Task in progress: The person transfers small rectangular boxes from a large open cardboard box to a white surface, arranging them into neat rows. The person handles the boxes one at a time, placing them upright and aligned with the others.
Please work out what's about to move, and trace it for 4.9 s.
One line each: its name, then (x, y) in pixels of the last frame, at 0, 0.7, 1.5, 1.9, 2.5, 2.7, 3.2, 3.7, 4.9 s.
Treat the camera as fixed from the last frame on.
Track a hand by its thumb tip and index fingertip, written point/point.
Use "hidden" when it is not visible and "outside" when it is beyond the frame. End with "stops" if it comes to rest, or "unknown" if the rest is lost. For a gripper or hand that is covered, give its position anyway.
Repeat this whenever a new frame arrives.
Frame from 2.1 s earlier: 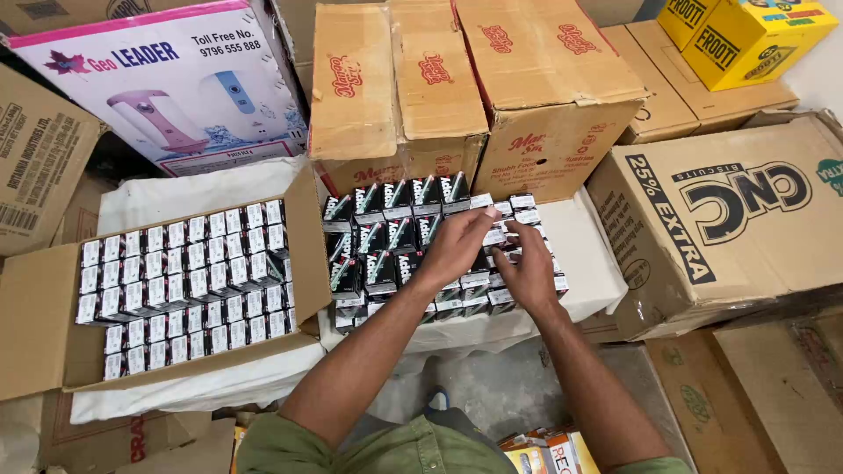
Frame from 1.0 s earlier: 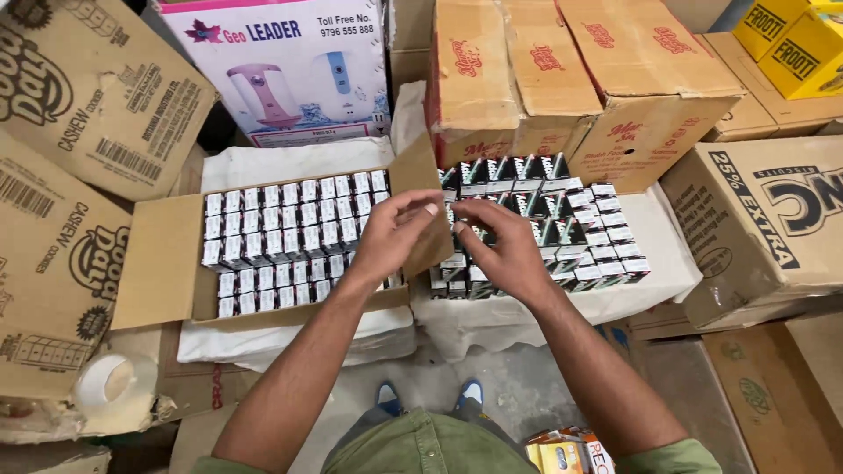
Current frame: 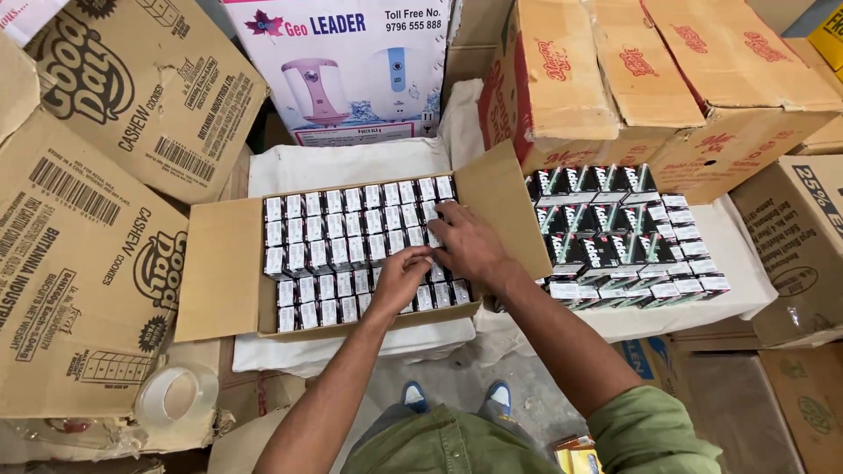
small black drink carton with white top: (433, 238) (438, 261) (525, 283) (621, 302) (718, 278) (697, 261) (676, 254) (673, 250) (669, 241)
left hand: (429, 258)/(433, 245) (431, 275)/(436, 278) (506, 283)/(522, 283) (599, 291)/(624, 311) (712, 294)/(696, 293) (721, 284)/(693, 289) (704, 279)/(669, 273) (690, 286)/(659, 279) (709, 321)/(705, 286)
right hand: (435, 251)/(431, 227) (440, 281)/(438, 250) (534, 305)/(528, 254) (639, 324)/(633, 268) (721, 285)/(739, 255) (697, 268)/(718, 242) (682, 263)/(690, 241) (675, 263)/(691, 237) (722, 277)/(728, 245)

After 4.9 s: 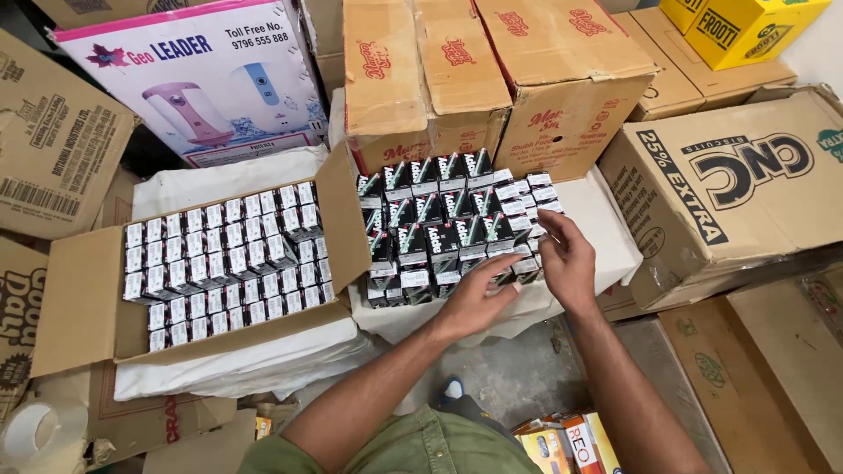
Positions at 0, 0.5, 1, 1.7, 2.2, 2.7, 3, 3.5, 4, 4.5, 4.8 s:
small black drink carton with white top: (277, 249) (277, 249) (277, 249) (275, 250) (269, 264) (268, 253) (309, 263) (473, 279) (545, 278) (528, 242) (526, 240)
left hand: (521, 286)/(523, 254) (411, 322)/(424, 311) (280, 301)/(283, 285) (230, 269)/(242, 259) (230, 270)/(244, 262) (239, 259)/(258, 261) (301, 263)/(306, 273) (470, 278)/(462, 290) (546, 271)/(533, 288) (522, 278)/(528, 271) (524, 278)/(520, 261)
right hand: (545, 243)/(543, 212) (434, 298)/(418, 292) (283, 313)/(270, 294) (274, 278)/(271, 243) (268, 282)/(272, 252) (259, 272)/(265, 238) (303, 290)/(312, 249) (470, 300)/(483, 269) (531, 300)/(552, 257) (520, 258)/(550, 221) (526, 258)/(545, 225)

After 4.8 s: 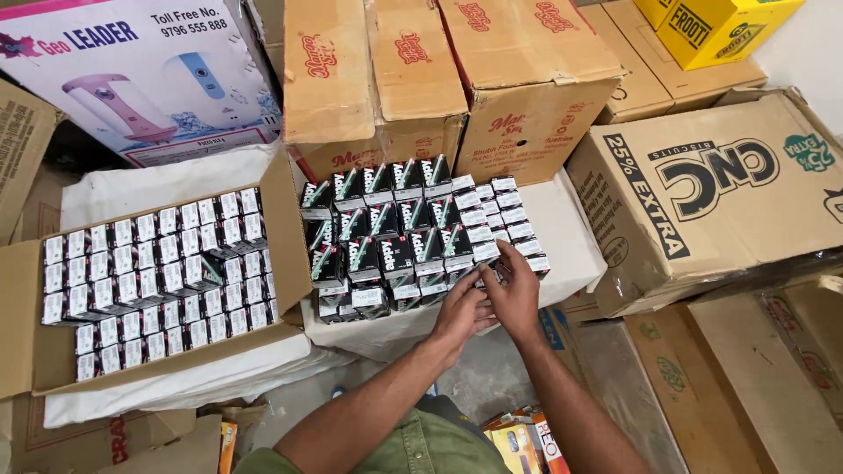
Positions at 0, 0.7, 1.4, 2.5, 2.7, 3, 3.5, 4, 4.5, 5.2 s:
small black drink carton with white top: (196, 271) (196, 271) (196, 271) (196, 271) (190, 272) (195, 280) (199, 290) (199, 292) (231, 333) (446, 311)
left hand: (483, 294)/(481, 273) (484, 297)/(473, 271) (401, 316)/(415, 302) (167, 316)/(161, 283) (169, 315)/(161, 280) (173, 314)/(163, 279) (178, 309)/(168, 297) (160, 330)/(164, 299) (211, 366)/(194, 331) (433, 334)/(435, 305)
right hand: (485, 272)/(505, 237) (480, 268)/(497, 240) (446, 292)/(445, 280) (187, 302)/(181, 273) (185, 306)/(185, 261) (196, 309)/(184, 267) (188, 313)/(191, 288) (168, 318)/(183, 279) (188, 357)/(211, 324) (431, 337)/(457, 302)

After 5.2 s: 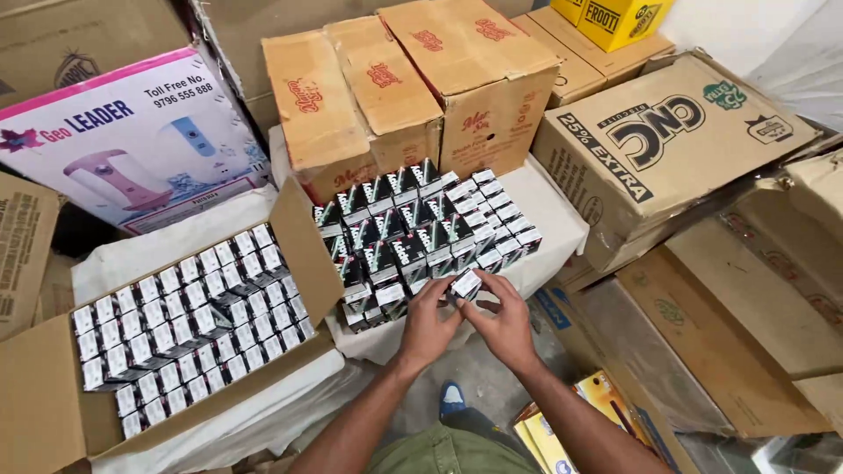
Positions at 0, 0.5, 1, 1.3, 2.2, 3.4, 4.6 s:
small black drink carton with white top: (465, 286) (516, 224) (482, 171) (465, 173) stops
left hand: (461, 303)/(456, 278) (528, 268)/(504, 227) (518, 171)/(484, 172) (500, 161)/(476, 170) (492, 200)/(481, 176) (257, 321)/(261, 308) (168, 345)/(207, 337)
right hand: (460, 304)/(475, 270) (512, 235)/(530, 209) (482, 177)/(490, 151) (464, 176)/(470, 159) (484, 182)/(486, 163) (247, 319)/(234, 302) (211, 340)/(200, 308)

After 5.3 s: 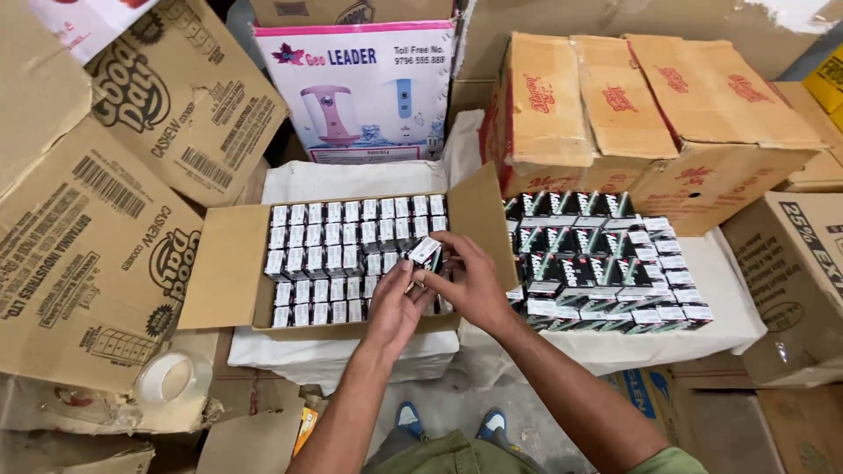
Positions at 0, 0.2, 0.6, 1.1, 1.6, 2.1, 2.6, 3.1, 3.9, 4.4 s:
small black drink carton with white top: (424, 254) (478, 248) (610, 258) (710, 266) (684, 243) (661, 241) stops
left hand: (408, 266)/(411, 266) (460, 259)/(465, 264) (591, 261)/(598, 265) (706, 255)/(681, 261) (721, 207)/(673, 218) (683, 214)/(645, 226) (691, 228)/(668, 225) (675, 250)/(676, 225) (428, 270)/(436, 267) (343, 280)/(350, 273)
right hand: (420, 276)/(433, 234) (479, 275)/(495, 229) (611, 281)/(643, 235) (707, 274)/(729, 248) (672, 254)/(690, 232) (667, 254)/(678, 227) (679, 255)/(694, 231) (698, 253)/(705, 228) (453, 279)/(448, 256) (375, 285)/(367, 261)

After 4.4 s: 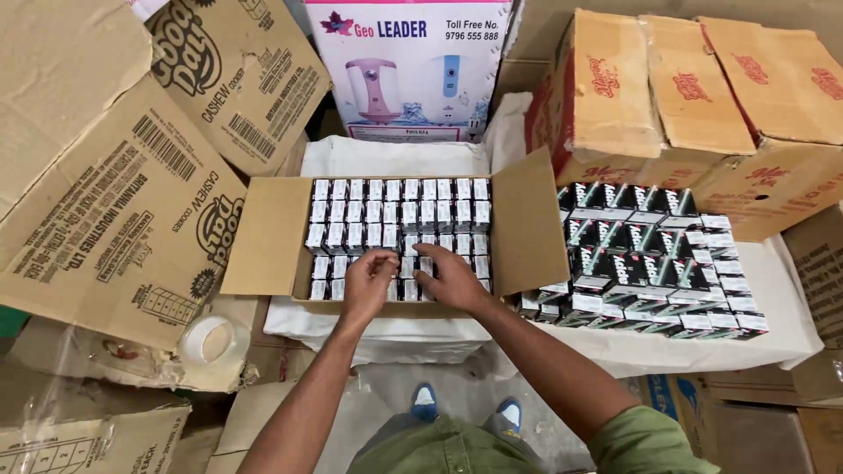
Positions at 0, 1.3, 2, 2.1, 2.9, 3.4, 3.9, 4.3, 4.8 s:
small black drink carton with white top: (390, 236) (397, 251) (438, 231) (460, 233) (731, 275) (778, 267) (733, 257) (729, 258) (744, 258)
left hand: (389, 261)/(395, 255) (389, 271)/(386, 248) (429, 253)/(425, 219) (451, 253)/(451, 220) (698, 301)/(739, 263) (739, 287)/(775, 261) (737, 295)/(736, 259) (743, 297)/(721, 259) (754, 304)/(762, 271)
right hand: (420, 269)/(412, 244) (394, 266)/(392, 233) (431, 245)/(443, 209) (452, 249)/(466, 209) (716, 288)/(756, 253) (768, 277)/(803, 256) (729, 261)/(754, 246) (727, 277)/(740, 259) (751, 275)/(763, 260)

